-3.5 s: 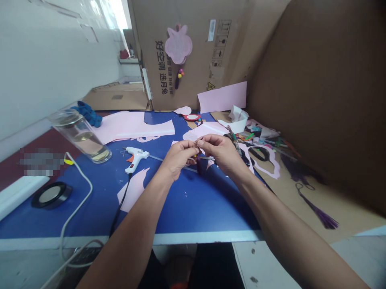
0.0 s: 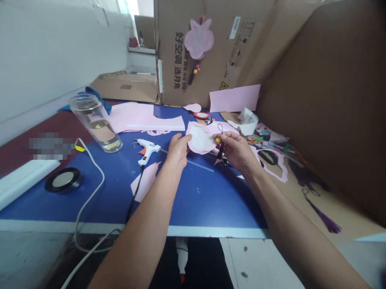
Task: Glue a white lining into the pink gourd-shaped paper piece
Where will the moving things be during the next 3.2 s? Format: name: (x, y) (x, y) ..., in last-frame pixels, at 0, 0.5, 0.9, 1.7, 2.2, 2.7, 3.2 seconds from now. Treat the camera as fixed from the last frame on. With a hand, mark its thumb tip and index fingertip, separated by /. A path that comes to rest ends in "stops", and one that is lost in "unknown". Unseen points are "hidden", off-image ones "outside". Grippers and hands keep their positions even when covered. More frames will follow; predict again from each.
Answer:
pink gourd-shaped paper with white lining: hidden (200, 140) (199, 140) (201, 141) (199, 152) (192, 190) (190, 189)
dark tassel with yellow bead and loop: (220, 145) (219, 147) (219, 146) (220, 146) (221, 152) (207, 181) (221, 180)
right hand: (219, 136)/(221, 139) (218, 138)/(220, 141) (218, 137)/(221, 142) (219, 138)/(220, 140) (220, 142)/(222, 146) (203, 175)/(205, 177) (219, 179)/(222, 185)

